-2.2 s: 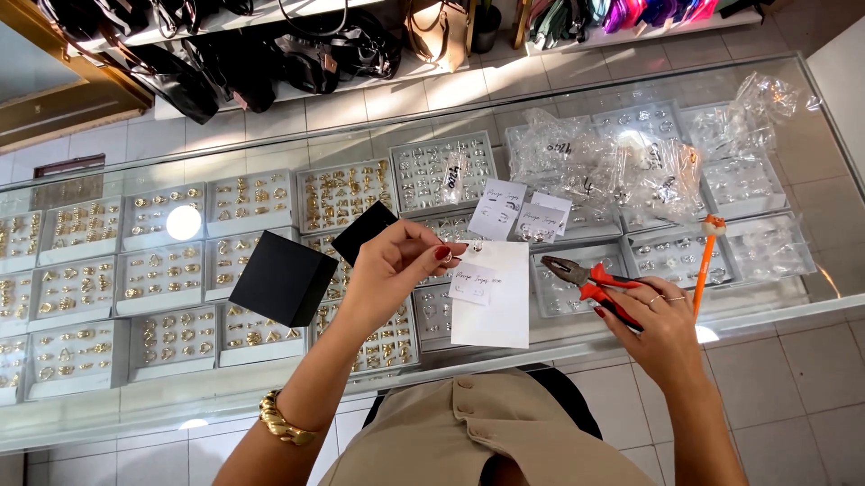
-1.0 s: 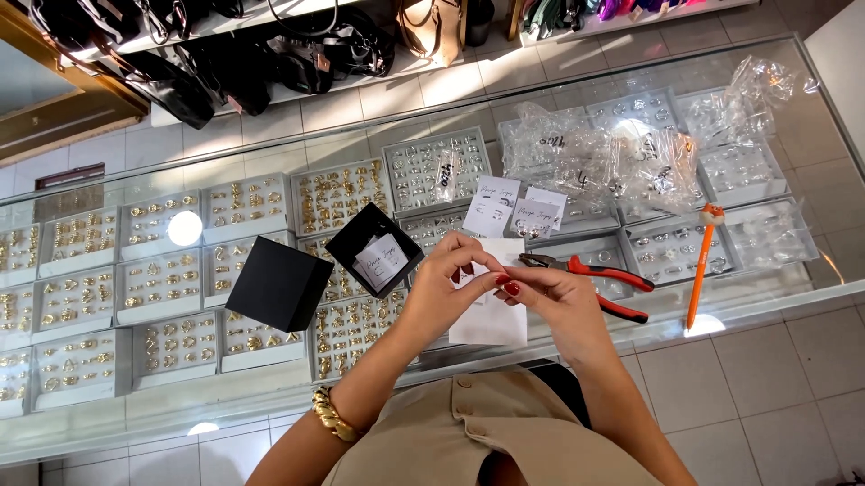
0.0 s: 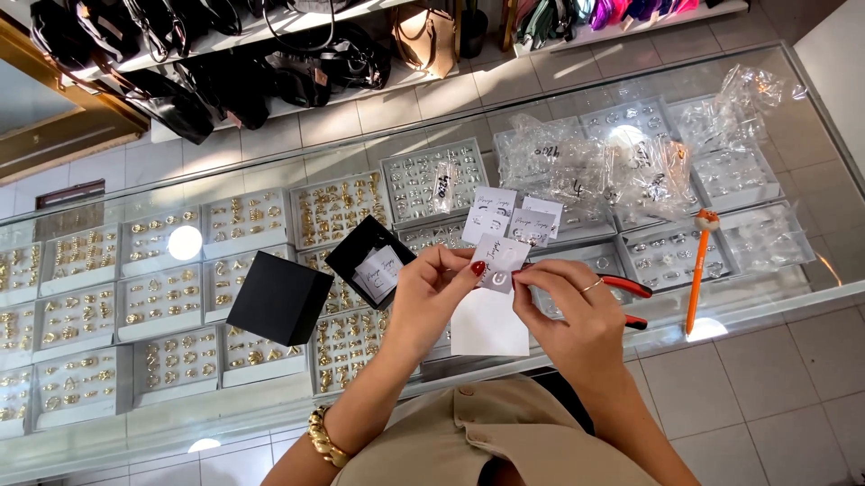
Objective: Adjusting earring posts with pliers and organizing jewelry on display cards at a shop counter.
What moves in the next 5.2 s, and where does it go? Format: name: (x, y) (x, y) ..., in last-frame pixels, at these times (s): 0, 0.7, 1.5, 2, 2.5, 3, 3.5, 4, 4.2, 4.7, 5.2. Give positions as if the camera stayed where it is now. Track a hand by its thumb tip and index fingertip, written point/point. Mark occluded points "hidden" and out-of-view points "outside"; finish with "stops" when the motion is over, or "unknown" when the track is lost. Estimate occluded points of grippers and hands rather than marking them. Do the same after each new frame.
red and black pliers: (611, 289) (611, 289) (611, 289) (611, 289) (611, 289) (611, 289) (647, 284) (656, 360) (653, 371) (658, 368) (647, 368)
small white earring card: (499, 261) (513, 266) (548, 322) (569, 344) (558, 317) (544, 315) (529, 318) (531, 339) (530, 350) (536, 373) (538, 382)
small silver earring: (499, 277) (517, 279) (530, 308) (537, 345) (530, 326) (519, 311) (501, 324) (510, 339) (512, 345) (515, 357) (516, 365)
left hand: (484, 267)/(477, 269) (497, 285)/(490, 282) (526, 360)/(528, 287) (528, 340)/(531, 310) (531, 343)/(534, 319) (510, 327)/(514, 316) (482, 330)/(493, 322) (484, 339)/(500, 332) (487, 346)/(497, 339) (497, 359)/(504, 346) (498, 367)/(508, 353)
right hand: (521, 271)/(518, 275) (524, 281)/(531, 290) (540, 316)/(573, 343) (561, 326)/(577, 336) (537, 317)/(538, 294) (580, 302)/(598, 261) (638, 303)/(645, 262) (643, 344)/(671, 327) (637, 356)/(673, 335) (648, 370)/(678, 340) (653, 374)/(692, 357)

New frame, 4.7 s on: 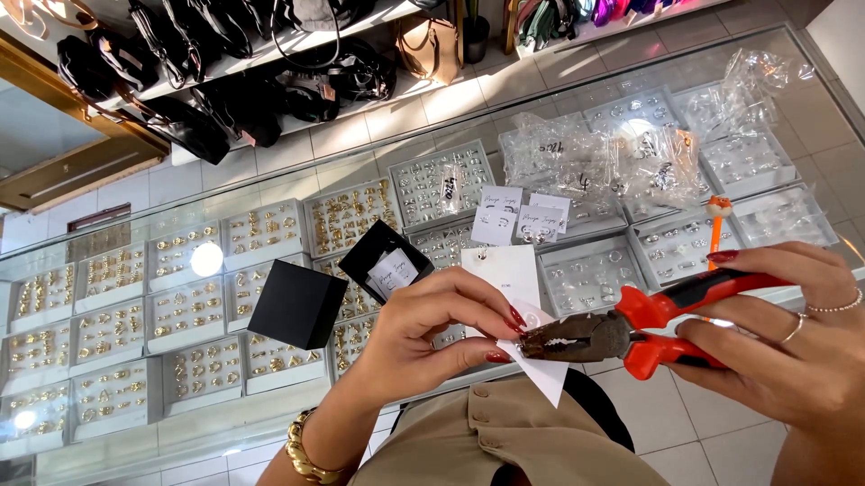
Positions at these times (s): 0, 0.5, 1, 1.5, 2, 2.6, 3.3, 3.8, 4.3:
red and black pliers: (642, 332) (642, 341) (644, 348) (680, 279) (558, 307) (544, 306) (541, 294) stops
small white earring card: (537, 354) (539, 361) (540, 366) (534, 344) (449, 277) (478, 287) (527, 390) (534, 403) (534, 406)
small silver earring: (520, 344) (521, 352) (523, 358) (506, 336) (433, 288) (455, 293) (505, 382) (511, 392) (510, 390)
left hand: (503, 348)/(509, 334) (505, 354)/(513, 340) (506, 357)/(515, 348) (496, 345)/(503, 327) (433, 295)/(429, 281) (450, 299)/(453, 287) (510, 409)/(495, 373) (503, 402)/(498, 380) (502, 392)/(496, 383)
right hand: (658, 354)/(686, 324) (664, 359)/(702, 340) (671, 369)/(709, 345) (678, 304)/(706, 297) (575, 323)/(573, 312) (541, 313)/(547, 289) (546, 357)/(521, 377) (548, 364)/(523, 388) (548, 374)/(523, 390)

